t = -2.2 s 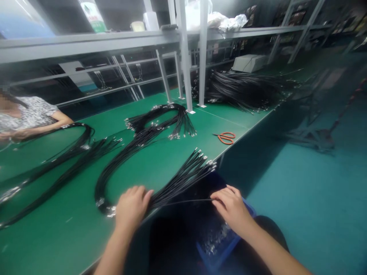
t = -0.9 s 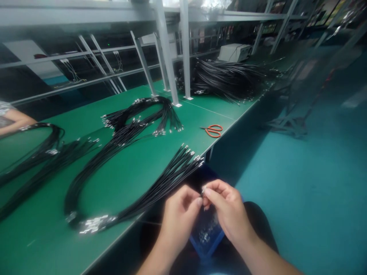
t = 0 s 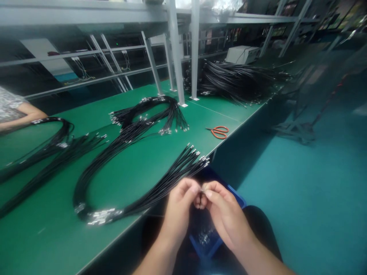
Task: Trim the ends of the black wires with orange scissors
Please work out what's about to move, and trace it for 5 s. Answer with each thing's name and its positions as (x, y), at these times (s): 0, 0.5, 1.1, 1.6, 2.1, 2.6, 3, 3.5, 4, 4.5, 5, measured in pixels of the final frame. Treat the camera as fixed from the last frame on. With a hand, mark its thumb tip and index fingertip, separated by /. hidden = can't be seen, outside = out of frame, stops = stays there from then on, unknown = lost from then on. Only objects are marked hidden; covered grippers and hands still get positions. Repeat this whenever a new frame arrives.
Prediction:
orange scissors: (218, 132) (218, 132) (218, 132) (218, 132) (218, 132) (218, 132) (218, 132) (213, 132) (212, 132) (228, 187) (227, 235)
black wire: (201, 191) (201, 189) (198, 186) (197, 187) (196, 188) (196, 189) (197, 184) (201, 189) (202, 186) (186, 179) (197, 195)
left hand: (198, 186)/(199, 193) (201, 185)/(203, 189) (189, 185)/(197, 183) (201, 192)/(197, 199) (201, 195)/(192, 203) (201, 196)/(196, 201) (199, 190)/(196, 195) (201, 193)/(203, 195) (201, 189)/(206, 189) (189, 183)/(189, 182) (200, 202)/(201, 203)
right hand: (206, 190)/(207, 197) (205, 191)/(205, 195) (205, 186)/(205, 187) (201, 183)/(202, 177) (201, 185)/(198, 177) (204, 185)/(198, 187) (211, 185)/(206, 183) (213, 130)/(215, 125) (211, 132)/(213, 128) (219, 173)/(211, 171) (210, 218)/(206, 222)

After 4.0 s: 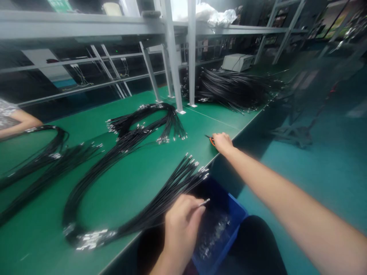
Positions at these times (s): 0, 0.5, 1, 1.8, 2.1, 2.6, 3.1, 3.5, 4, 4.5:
orange scissors: (212, 141) (231, 208) outside (236, 273) (233, 271) (231, 264) (234, 262) (233, 259) (240, 263) (254, 230)
black wire: (202, 204) (185, 196) (198, 215) (198, 210) (200, 213) (200, 211) (202, 210) (203, 210) (203, 210) hidden
left hand: (202, 207)/(206, 207) (188, 202)/(189, 200) (201, 223)/(202, 225) (199, 216)/(201, 217) (200, 218)/(202, 222) (200, 217)/(202, 220) (200, 214)/(203, 216) (200, 215)/(203, 218) (202, 217)/(205, 220) (179, 198)/(182, 202)
right hand: (210, 141)/(212, 136) (220, 190)/(212, 187) (212, 248)/(208, 250) (214, 251)/(214, 255) (205, 239)/(207, 242) (208, 238)/(207, 243) (212, 242)/(210, 242) (215, 237)/(212, 240) (218, 237)/(219, 236) (239, 216)/(235, 202)

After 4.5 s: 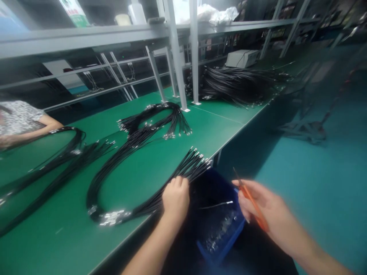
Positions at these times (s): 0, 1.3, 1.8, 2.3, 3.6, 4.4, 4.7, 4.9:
orange scissors: (251, 202) (233, 195) hidden hidden (224, 195) (216, 200) stops
black wire: hidden (215, 195) (210, 199) (205, 205) (201, 187) (203, 188) stops
left hand: (185, 185)/(188, 188) (211, 200)/(216, 203) (214, 198)/(211, 195) (206, 197)/(205, 204) (202, 194)/(203, 196) (194, 188)/(199, 183) (198, 196)/(202, 191) (201, 194)/(203, 197)
right hand: (239, 194)/(236, 184) (220, 186)/(226, 179) unknown

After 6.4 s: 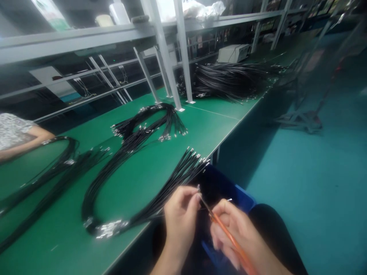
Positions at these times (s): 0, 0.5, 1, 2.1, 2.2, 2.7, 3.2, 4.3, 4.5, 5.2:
orange scissors: (226, 231) (224, 227) (229, 228) (234, 208) (227, 200) (234, 194) (232, 199) (220, 204) stops
black wire: hidden hidden hidden (213, 198) (209, 202) (217, 192) (215, 197) (209, 192) (207, 195) (201, 193)
left hand: (198, 195)/(199, 194) (199, 195)/(202, 197) (200, 195)/(204, 197) (200, 200)/(204, 198) (191, 194)/(197, 191) (210, 193)/(216, 194) (214, 202)/(213, 208) (209, 195)/(206, 198) (207, 194)/(209, 197) (198, 193)/(198, 192)
right hand: (209, 217)/(213, 222) (206, 211)/(212, 216) (211, 215)/(216, 221) (221, 197)/(227, 184) (215, 188)/(220, 180) (221, 186)/(229, 177) (218, 190)/(226, 182) (206, 195)/(215, 184) (208, 195)/(214, 185) (210, 192)/(214, 184)

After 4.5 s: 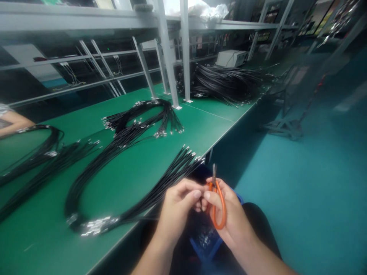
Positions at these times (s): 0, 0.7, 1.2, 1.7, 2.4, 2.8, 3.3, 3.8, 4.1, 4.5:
orange scissors: (216, 200) (216, 198) (215, 191) (219, 196) (210, 203) (208, 201) (217, 224) (217, 222) (220, 222) (218, 226)
black wire: (203, 192) (197, 190) (199, 191) (198, 190) (195, 191) (197, 192) (191, 188) (197, 188) stops
left hand: (203, 191)/(205, 194) (194, 189)/(194, 189) (203, 199)/(199, 204) (198, 196)/(194, 202) (186, 191)/(192, 186) (196, 196)/(198, 199) (193, 192)/(194, 192) (197, 193)/(200, 195) stops
right hand: (204, 192)/(209, 182) (206, 189)/(210, 181) (202, 183)/(212, 172) (204, 186)/(213, 177) (205, 195)/(207, 184) (203, 195)/(206, 185) (196, 216)/(199, 213) (195, 208)/(200, 209) (201, 206)/(204, 210) (198, 213)/(204, 214)

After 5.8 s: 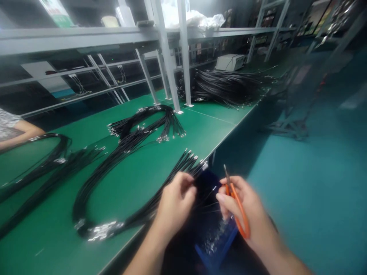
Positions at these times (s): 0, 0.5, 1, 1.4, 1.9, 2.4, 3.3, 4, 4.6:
orange scissors: (236, 203) (235, 200) (231, 201) (227, 205) (225, 201) (223, 198) (220, 207) (224, 229) (220, 226)
black wire: (208, 204) (214, 194) (210, 192) (206, 196) (203, 194) (199, 189) (199, 190) (193, 187) (200, 190)
left hand: (191, 188)/(194, 186) (212, 197)/(212, 202) (211, 196)/(210, 201) (206, 194)/(205, 200) (200, 192)/(200, 197) (194, 194)/(198, 189) (201, 198)/(198, 204) (195, 192)/(195, 194) (202, 196)/(203, 200)
right hand: (216, 191)/(224, 183) (217, 187)/(227, 179) (215, 191)/(220, 182) (207, 195)/(212, 186) (207, 193)/(211, 183) (208, 188)/(212, 180) (205, 191)/(213, 181) (204, 221)/(207, 209) (198, 208)/(202, 210)

